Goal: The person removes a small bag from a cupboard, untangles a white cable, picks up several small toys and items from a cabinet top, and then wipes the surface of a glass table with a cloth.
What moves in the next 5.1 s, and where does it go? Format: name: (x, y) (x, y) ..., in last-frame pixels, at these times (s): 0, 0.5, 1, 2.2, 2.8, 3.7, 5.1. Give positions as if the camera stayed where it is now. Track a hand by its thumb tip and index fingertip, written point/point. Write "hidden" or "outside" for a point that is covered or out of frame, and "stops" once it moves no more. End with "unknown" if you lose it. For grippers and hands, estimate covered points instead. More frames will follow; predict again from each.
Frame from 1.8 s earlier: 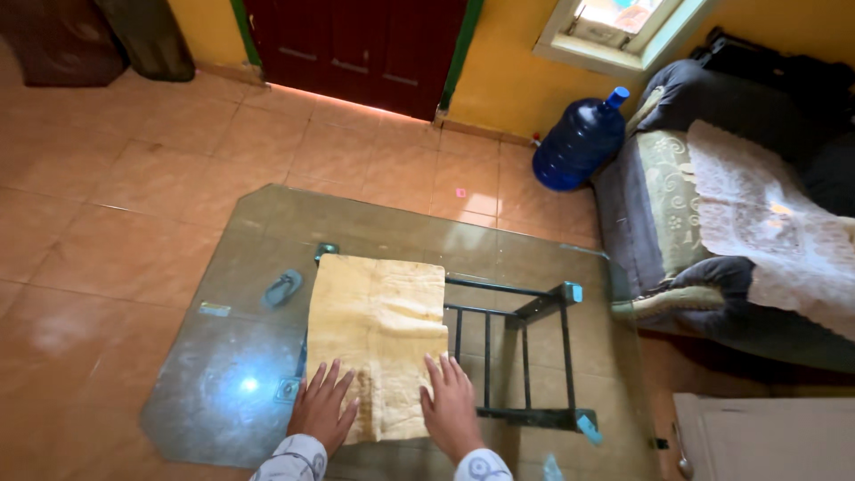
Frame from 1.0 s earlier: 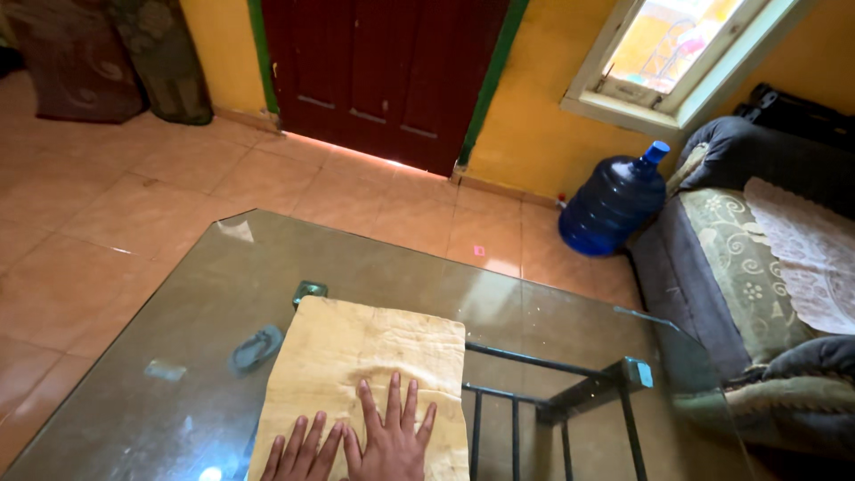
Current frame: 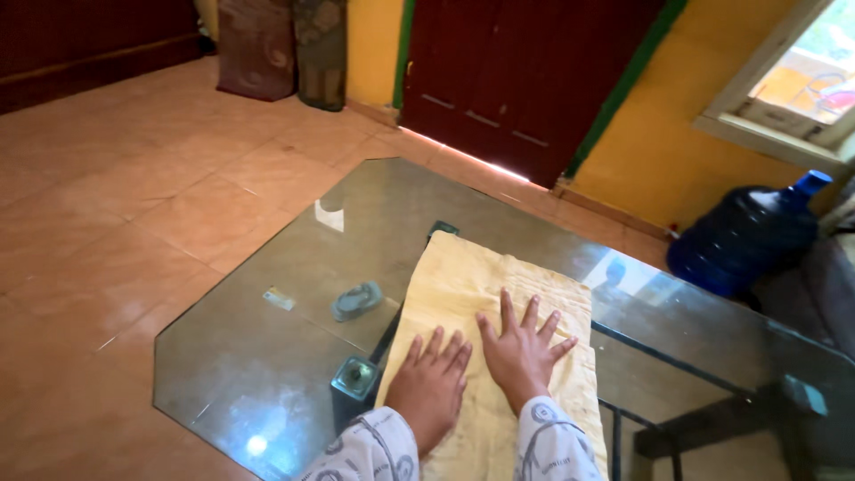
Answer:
yellow cloth: (489, 361) (414, 356) (271, 372) (357, 278) (298, 387) (306, 269) (282, 390)
left hand: (462, 383)/(466, 347) (388, 415)/(388, 373) (252, 426)/(219, 386) (329, 296)/(302, 258) (251, 448)/(248, 426) (253, 284)/(233, 264) (262, 438)/(232, 439)
right hand: (480, 317)/(508, 290) (389, 339)/(380, 308) (217, 367)/(202, 328) (318, 267)/(312, 237) (264, 436)/(241, 397) (256, 276)/(250, 243) (265, 460)/(252, 411)

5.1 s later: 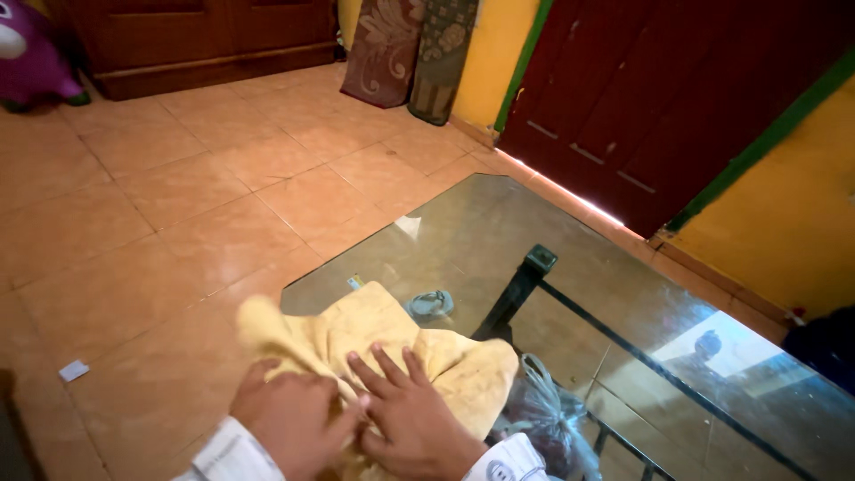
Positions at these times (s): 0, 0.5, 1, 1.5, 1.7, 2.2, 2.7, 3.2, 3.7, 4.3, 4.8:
yellow cloth: (381, 367) (365, 336) (380, 316) (365, 348) (378, 377) (394, 374) (387, 307) (385, 301) (382, 304) (382, 356) (390, 337)
left hand: (357, 407)/(327, 400) (340, 347)/(323, 301) (347, 294)/(329, 259) (361, 367)/(335, 319) (386, 432)/(360, 372) (379, 423)/(360, 376) (347, 280)/(332, 253) (350, 297)/(332, 264) (351, 319)/(335, 281) (376, 416)/(355, 363) (360, 347)/(353, 320)
right hand: (357, 428)/(352, 378) (344, 325)/(337, 289) (348, 274)/(342, 248) (365, 342)/(347, 310) (393, 398)/(373, 361) (391, 414)/(380, 363) (352, 276)/(346, 244) (355, 289)/(345, 259) (365, 318)/(351, 280) (396, 409)/(369, 359) (365, 337)/(374, 294)

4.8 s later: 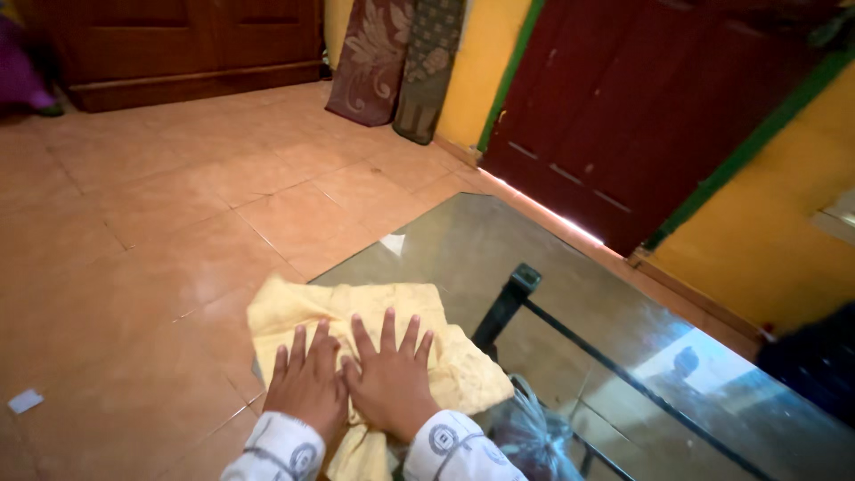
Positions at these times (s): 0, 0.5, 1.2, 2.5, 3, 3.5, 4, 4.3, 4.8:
yellow cloth: (374, 361) (403, 316) (440, 273) (442, 391) (429, 323) (422, 289) (416, 314) (425, 315) (433, 282)
left hand: (342, 372)/(335, 343) (378, 297)/(371, 270) (421, 251)/(419, 226) (359, 343)/(360, 305) (345, 314)/(330, 276) (342, 312)/(326, 273) stops
right hand: (348, 362)/(358, 317) (385, 283)/(390, 257) (426, 245)/(429, 223) (365, 381)/(367, 333) (388, 271)/(389, 244) (409, 227)/(412, 210) (357, 310)/(349, 278) (387, 265)/(385, 240) (430, 230)/(433, 212)

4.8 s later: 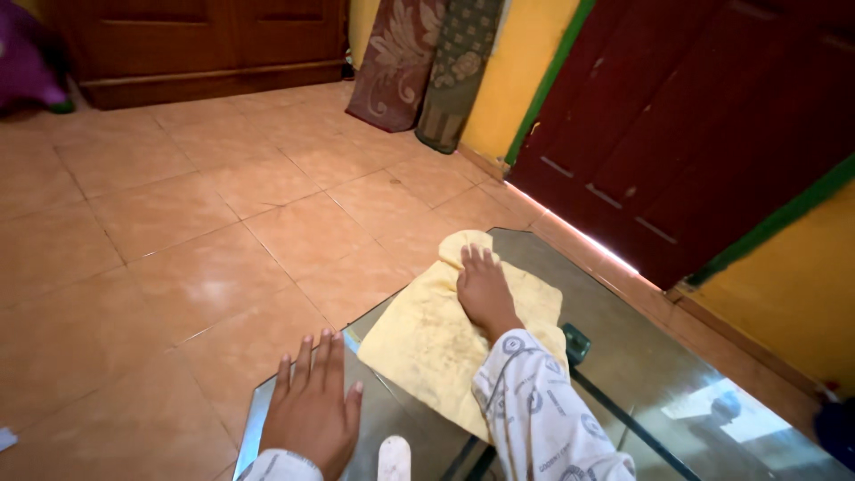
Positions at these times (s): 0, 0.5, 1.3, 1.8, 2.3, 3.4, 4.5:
yellow cloth: (461, 334) (465, 399) (443, 437) (439, 372) (458, 472) outside outside
left hand: (355, 386)/(333, 330) (357, 382)/(337, 335) (349, 388)/(333, 339) (351, 385)/(337, 337) (352, 383)/(337, 336) (285, 331)/(307, 356) (378, 440)/(348, 364)
right hand: (460, 273)/(464, 250) (428, 383)/(419, 341) (423, 386)/(432, 344) (417, 304)/(439, 275) (426, 449)/(428, 391) outside/(257, 465) outside

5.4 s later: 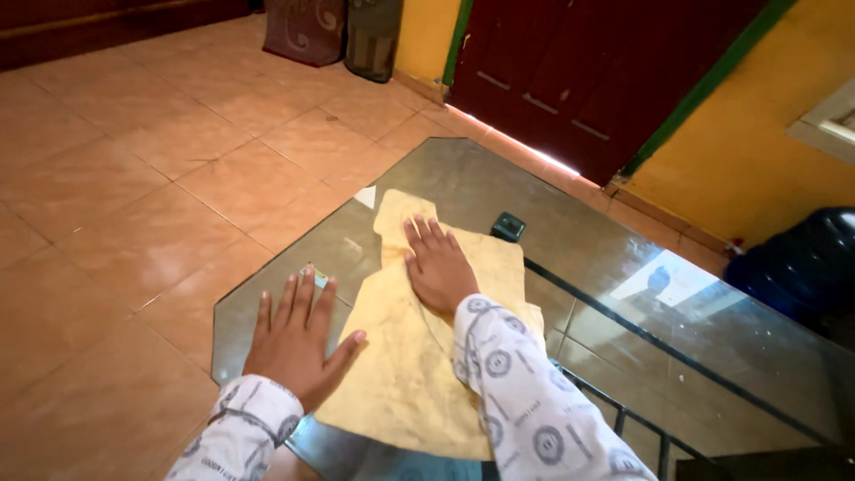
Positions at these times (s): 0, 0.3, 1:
yellow cloth: (430, 327) (434, 336) outside
left hand: (361, 335)/(329, 273) (356, 327)/(324, 272) (299, 252)/(285, 246)
right hand: (410, 257)/(410, 223) (416, 282)/(415, 245) outside/(516, 470)

